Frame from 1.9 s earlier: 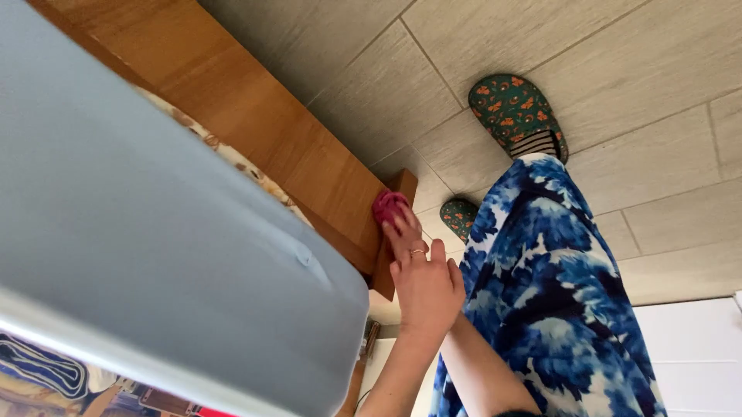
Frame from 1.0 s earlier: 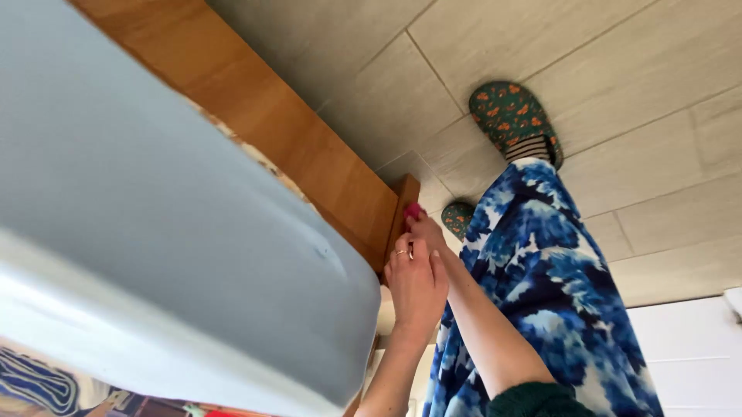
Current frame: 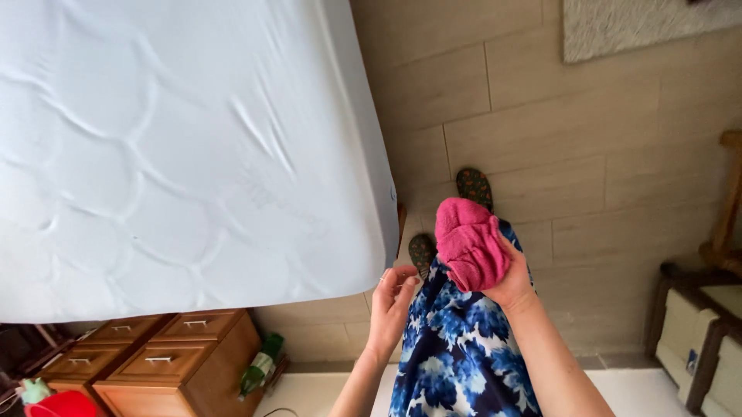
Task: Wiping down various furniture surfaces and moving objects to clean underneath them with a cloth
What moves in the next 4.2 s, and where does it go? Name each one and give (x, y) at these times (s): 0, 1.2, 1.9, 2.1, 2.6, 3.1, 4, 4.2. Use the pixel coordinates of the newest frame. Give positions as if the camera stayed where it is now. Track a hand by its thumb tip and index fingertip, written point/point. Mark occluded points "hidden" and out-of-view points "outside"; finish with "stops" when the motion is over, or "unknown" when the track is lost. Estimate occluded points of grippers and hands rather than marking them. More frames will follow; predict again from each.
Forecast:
pink cleaning cloth: (470, 243) (736, 407) outside outside outside outside outside outside
left hand: (411, 277)/(417, 272) (585, 313)/(590, 319) outside outside outside outside outside outside
right hand: (496, 232)/(469, 224) outside outside outside outside outside outside outside

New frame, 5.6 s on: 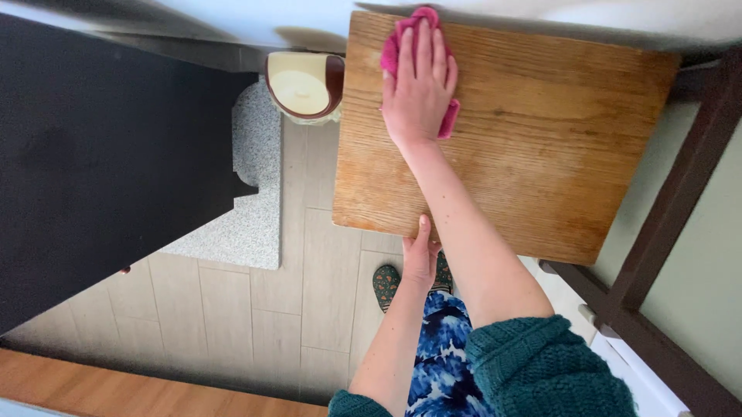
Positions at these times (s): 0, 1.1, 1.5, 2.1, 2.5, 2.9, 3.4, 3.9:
pink cleaning cloth: (417, 64) (444, 132) (537, 161) (574, 200) (535, 199) (485, 181) (369, 175) (373, 213)
left hand: (423, 219)/(417, 211) (419, 212)/(414, 214) (367, 220)/(374, 220) (334, 207)/(329, 202) (343, 210)/(331, 200) (340, 210)/(330, 200) (324, 209)/(333, 194) (307, 234)/(324, 225)
right hand: (387, 67)/(409, 28) (420, 148)/(409, 159) (519, 171)/(504, 179) (566, 212)/(577, 185) (507, 199)/(538, 167) (454, 190)/(479, 153) (348, 190)/(340, 156) (364, 243)/(349, 243)

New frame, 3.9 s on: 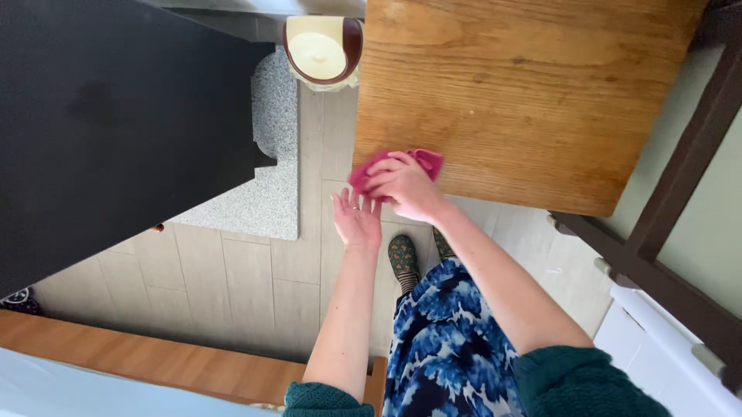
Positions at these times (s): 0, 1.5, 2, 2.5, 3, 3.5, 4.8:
pink cleaning cloth: (394, 170) (541, 226) (543, 223) (532, 274) (536, 271) (553, 203) (568, 180)
small wooden table: (519, 93) (507, 93) (513, 100) (501, 155) (505, 155) (516, 91) (510, 92)
left hand: (330, 193)/(346, 187) (367, 165)/(369, 169) (373, 171)/(373, 173) (358, 210)/(356, 208) (353, 205)/(350, 203) (357, 135)/(352, 140) (381, 104)/(346, 110)
right hand: (386, 199)/(372, 198) (560, 220)/(565, 216) (559, 205)/(566, 203) (544, 253)/(556, 264) (552, 248)/(564, 267) (574, 177)/(587, 191) (554, 167)/(612, 167)

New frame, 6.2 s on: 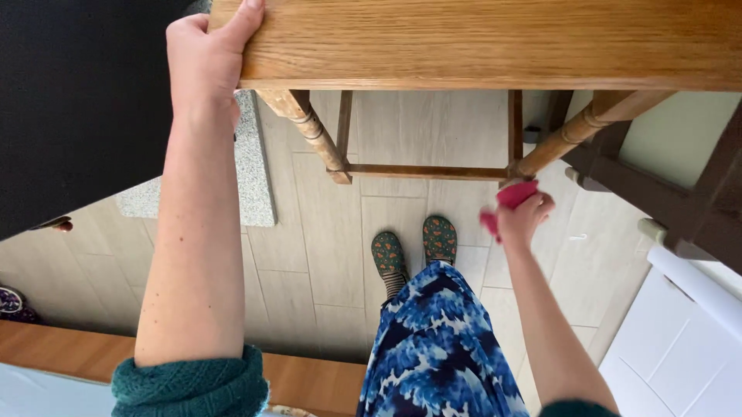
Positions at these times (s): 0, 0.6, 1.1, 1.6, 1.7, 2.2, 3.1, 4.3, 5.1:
pink cleaning cloth: (511, 203) (463, 174) (350, 175) (331, 158) (313, 139) (456, 117) (308, 143) (387, 139) (370, 153)
small wooden table: (475, 29) (444, 51) (423, 57) (428, 53) (430, 51) (447, 30) (438, 30) hidden (342, 23)
left hand: (263, 1)/(242, 36) (256, 27)/(229, 40) (268, 38)/(249, 44) (261, 21)/(256, 25) (260, 20)/(255, 35) (252, 7)/(253, 27) (250, 2)/(252, 28) unknown
right hand: (499, 206)/(530, 190) (463, 190)/(475, 160) (353, 191)/(352, 160) (332, 170)/(330, 146) (314, 153)/(308, 125) (449, 123)/(437, 106) (304, 159)/(294, 140) (388, 142)/(376, 124) (356, 140)/(360, 155)

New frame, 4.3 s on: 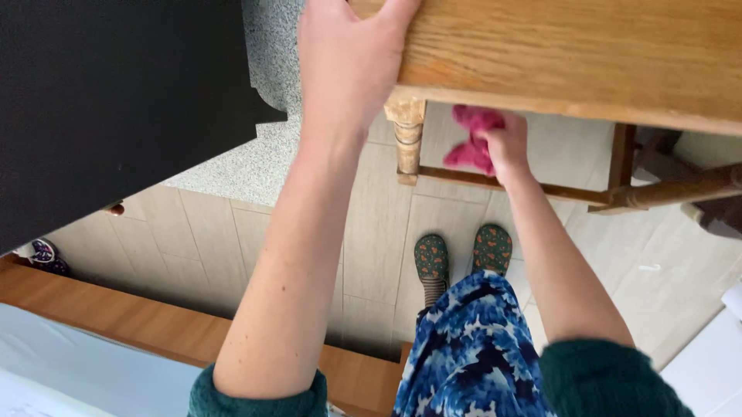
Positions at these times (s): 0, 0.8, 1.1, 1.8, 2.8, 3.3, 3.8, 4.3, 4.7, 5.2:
pink cleaning cloth: (475, 139) (440, 149) (423, 161) hidden (626, 166) (628, 175) (598, 244) outside outside (737, 404)
small wooden table: hidden outside (585, 16) (638, 29) (660, 38) (671, 40) outside (669, 112) (588, 205) (568, 223)
right hand: (475, 143)/(465, 121) (427, 131)/(428, 150) (416, 160)/(405, 158) (515, 159)/(497, 158) (603, 163)/(607, 155) (584, 176)/(584, 184) (593, 242)/(593, 235) outside outside (713, 386)/(727, 339)

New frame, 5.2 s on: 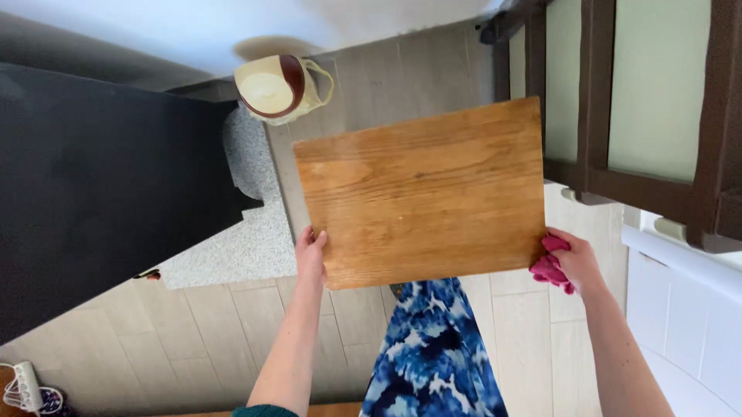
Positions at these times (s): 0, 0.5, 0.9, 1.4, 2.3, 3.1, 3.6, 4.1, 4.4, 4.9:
pink cleaning cloth: (552, 263) (541, 223) (506, 190) (484, 164) (498, 95) (495, 65) (496, 125) (505, 157) (477, 157) (532, 20)
small wooden table: (425, 195) (423, 195) (382, 168) (361, 146) (381, 118) stops
left hand: (329, 231)/(314, 224) (314, 206)/(310, 206) (270, 184)/(267, 186) (251, 172)/(245, 173) (490, 53)/(485, 39) (491, 55)/(483, 46) stops
right hand: (537, 258)/(533, 230) (540, 208)/(541, 184) (505, 170)/(503, 150) (482, 145)/(479, 126) (491, 100)/(504, 81) (489, 76)/(500, 58) (489, 138)/(501, 118) (487, 162)/(500, 152) (477, 151)/(476, 155) (530, 40)/(531, 16)

